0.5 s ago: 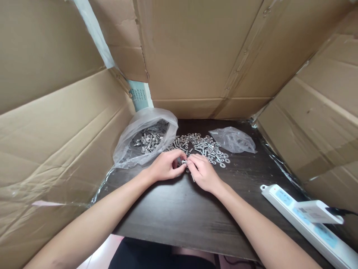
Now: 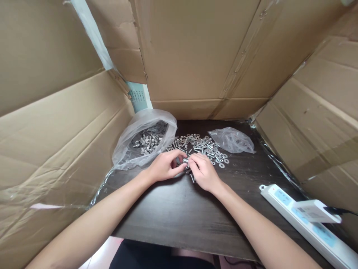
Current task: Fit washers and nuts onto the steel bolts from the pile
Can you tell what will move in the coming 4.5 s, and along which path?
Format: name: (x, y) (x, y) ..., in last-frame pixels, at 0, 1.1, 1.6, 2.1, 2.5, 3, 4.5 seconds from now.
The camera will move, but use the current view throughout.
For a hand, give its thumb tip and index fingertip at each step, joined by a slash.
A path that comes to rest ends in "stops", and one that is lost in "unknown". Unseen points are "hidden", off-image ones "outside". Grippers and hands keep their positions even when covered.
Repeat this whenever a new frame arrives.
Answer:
left hand: (186, 165)/(186, 159) (186, 166)/(181, 167) (186, 165)/(181, 165) (185, 164)/(181, 165) (186, 166)/(181, 166) (187, 166)/(189, 157) (185, 166)/(184, 164)

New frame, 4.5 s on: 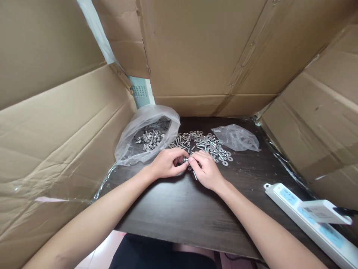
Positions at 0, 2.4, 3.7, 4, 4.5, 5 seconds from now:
right hand: (189, 158)/(192, 168) (196, 153)/(194, 151) (191, 160)/(189, 160) (191, 159)/(188, 159) (188, 160)/(186, 161) (189, 161)/(187, 162)

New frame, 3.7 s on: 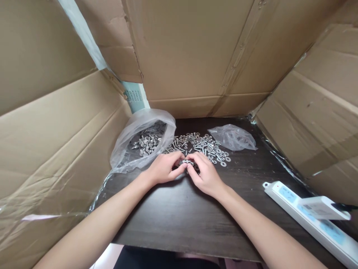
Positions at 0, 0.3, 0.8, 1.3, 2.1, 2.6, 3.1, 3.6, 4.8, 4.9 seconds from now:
right hand: (188, 163)/(186, 163) (188, 162)/(186, 162) (185, 163)/(184, 164) (186, 164)/(185, 165) (186, 164)/(181, 162) (186, 163)/(183, 165) (186, 164)/(183, 164) (187, 164)/(185, 167) (187, 163)/(188, 171) (188, 162)/(189, 171)

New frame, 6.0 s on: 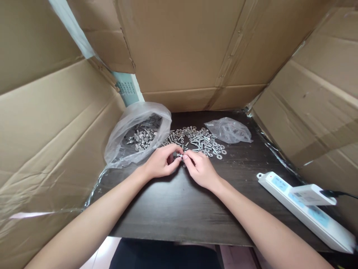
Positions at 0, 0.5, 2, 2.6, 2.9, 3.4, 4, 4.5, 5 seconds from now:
right hand: (185, 155)/(187, 163) (184, 157)/(181, 159) stops

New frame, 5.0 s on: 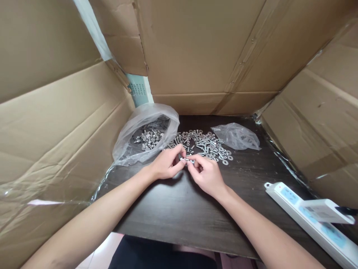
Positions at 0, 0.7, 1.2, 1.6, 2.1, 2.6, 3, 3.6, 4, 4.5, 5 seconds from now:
left hand: (185, 164)/(184, 159) (185, 164)/(185, 162) (184, 164)/(185, 160) (185, 164)/(184, 161) (186, 164)/(184, 162) (185, 159)/(187, 159) (184, 155)/(190, 156) (186, 161)/(191, 156) stops

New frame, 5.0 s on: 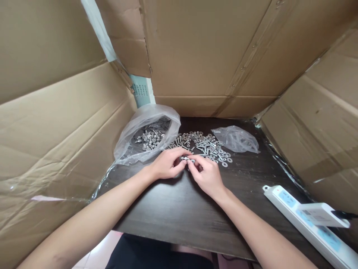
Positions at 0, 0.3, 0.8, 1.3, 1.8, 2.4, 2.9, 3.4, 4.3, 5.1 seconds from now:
left hand: (185, 162)/(192, 157) (185, 161)/(192, 158) (185, 162)/(193, 156) (186, 161)/(193, 157) (188, 160)/(191, 157) (188, 160)/(178, 164) (187, 160)/(182, 165) (185, 162)/(190, 158) (188, 160)/(191, 156) (189, 164)/(187, 159)

